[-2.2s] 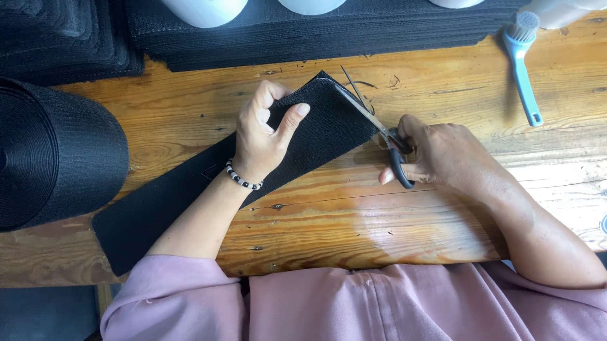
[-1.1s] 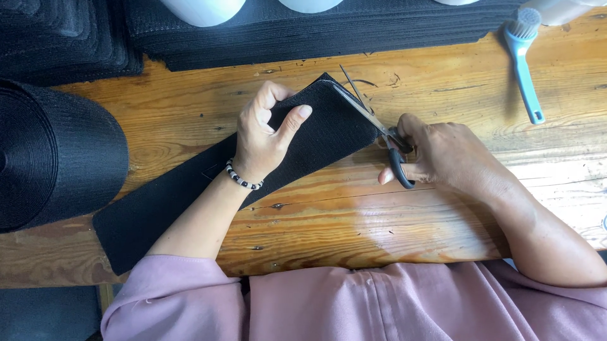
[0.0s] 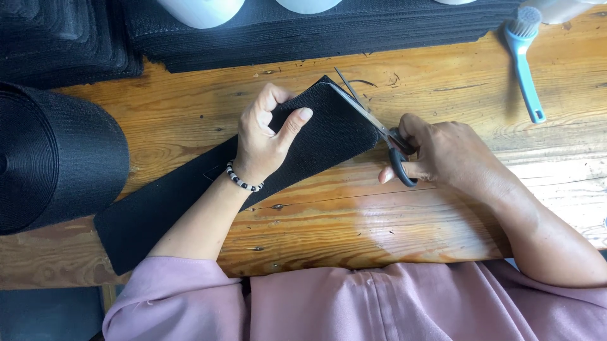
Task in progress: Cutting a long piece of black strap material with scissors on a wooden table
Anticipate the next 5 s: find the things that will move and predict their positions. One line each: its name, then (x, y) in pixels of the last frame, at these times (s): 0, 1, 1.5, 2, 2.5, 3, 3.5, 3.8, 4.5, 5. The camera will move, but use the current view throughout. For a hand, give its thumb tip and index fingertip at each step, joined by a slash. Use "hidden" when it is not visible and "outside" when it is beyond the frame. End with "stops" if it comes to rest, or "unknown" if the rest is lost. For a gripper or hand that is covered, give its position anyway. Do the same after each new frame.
left hand: (305, 109)/(294, 104) (307, 111)/(296, 107) (310, 114)/(299, 110) (312, 117)/(301, 112) (312, 116)/(301, 112) (317, 120)/(305, 116) (316, 119)/(303, 116) (318, 121)/(306, 120) stops

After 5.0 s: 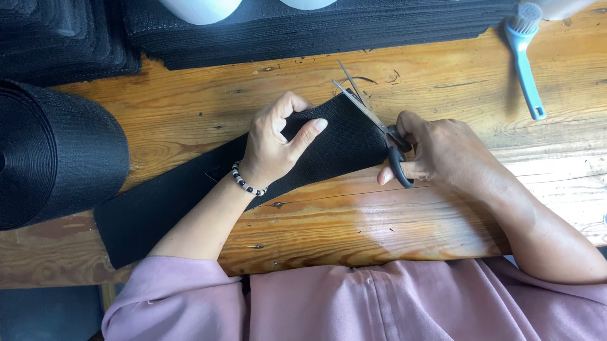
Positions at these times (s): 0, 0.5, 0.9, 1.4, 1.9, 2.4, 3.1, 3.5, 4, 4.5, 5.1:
black-handled scissors: (384, 130) (384, 129) (383, 130) (383, 131) (382, 129) (382, 128) (385, 127) (399, 110) (389, 128) (394, 123) (399, 108)
right hand: (378, 181)/(410, 145) (378, 181)/(401, 147) (377, 178)/(409, 144) (378, 180)/(402, 149) (375, 176)/(408, 144) (374, 179)/(398, 144) (380, 176)/(397, 140) (400, 157)/(396, 129) (394, 178)/(404, 134) (402, 172)/(413, 136) (377, 151)/(383, 146)

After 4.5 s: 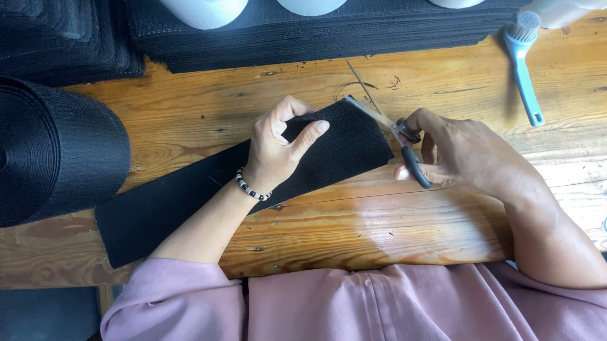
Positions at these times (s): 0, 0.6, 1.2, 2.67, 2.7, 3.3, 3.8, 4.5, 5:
black-handled scissors: (395, 128) (400, 114) (395, 110) (387, 115) (388, 115) (386, 119) (381, 119) (387, 116) (386, 117)
left hand: (322, 121)/(311, 121) (322, 117)/(312, 112) (324, 107)/(319, 103) (317, 111)/(310, 108) (318, 110)/(310, 108) (321, 109)/(313, 111) stops
right hand: (403, 176)/(413, 141) (378, 156)/(384, 151) (368, 148)/(376, 139) (369, 151)/(375, 144) (369, 151)/(375, 144) (370, 153)/(378, 146) (369, 158)/(377, 152) stops

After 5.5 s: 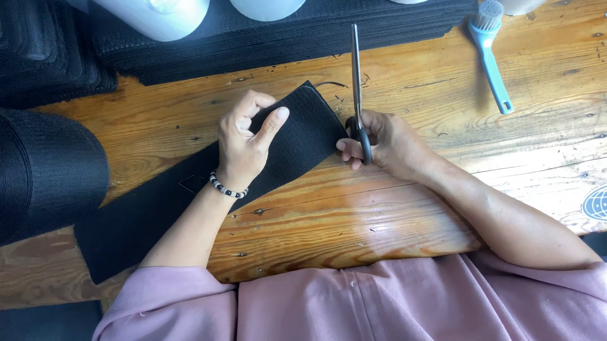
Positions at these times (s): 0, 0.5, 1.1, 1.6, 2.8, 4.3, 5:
long black strap piece: (197, 181) (198, 182) (190, 179) (197, 178) (172, 182) (177, 182) (180, 182)
black-handled scissors: (358, 112) (357, 112) (360, 112) (363, 111) (353, 136) stops
left hand: (286, 108)/(276, 108) (283, 110)/(278, 104) (286, 110)/(283, 104) (290, 105)/(280, 111) (253, 88)/(248, 90) (253, 94)/(242, 98) (260, 97)/(246, 101)
right hand: (340, 152)/(347, 147) (340, 153)/(346, 148) (340, 151)/(346, 144) (340, 149)/(347, 143) (348, 176)/(364, 163) (349, 168)/(379, 158) (349, 172)/(377, 156)

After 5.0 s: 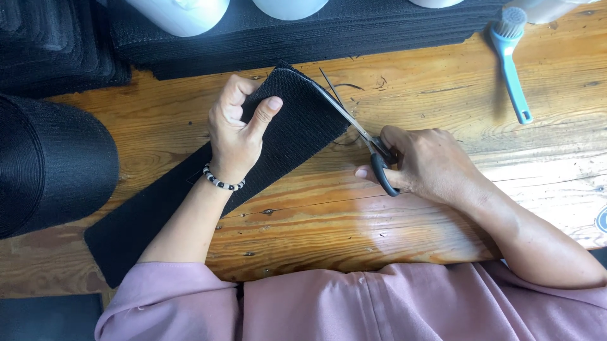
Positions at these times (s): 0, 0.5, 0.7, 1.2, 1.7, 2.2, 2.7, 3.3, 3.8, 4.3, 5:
left hand: (278, 96)/(264, 99) (282, 100)/(269, 102) (281, 100)/(268, 102) (283, 100)/(267, 108) (283, 100)/(270, 104) (290, 106)/(276, 110) (287, 105)/(273, 109) (288, 106)/(273, 108) (292, 110)/(279, 110) (291, 110)/(276, 112) (299, 111)/(282, 112)

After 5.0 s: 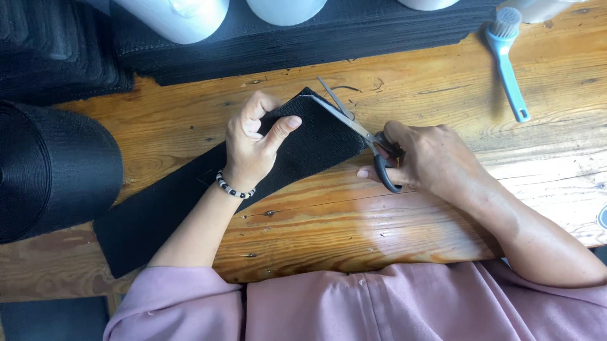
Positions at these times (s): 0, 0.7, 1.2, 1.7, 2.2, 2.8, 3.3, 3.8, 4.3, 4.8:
left hand: (298, 113)/(282, 114) (298, 119)/(282, 117) (298, 119)/(282, 116) (303, 123)/(286, 120) stops
right hand: (365, 173)/(394, 156) (363, 174)/(392, 157) (366, 169)/(393, 156) (367, 166)/(391, 155) (369, 170)/(393, 154) (372, 171)/(394, 153) (371, 180)/(381, 154) (375, 170)/(388, 160) (368, 176)/(389, 156) (368, 178)/(389, 161)

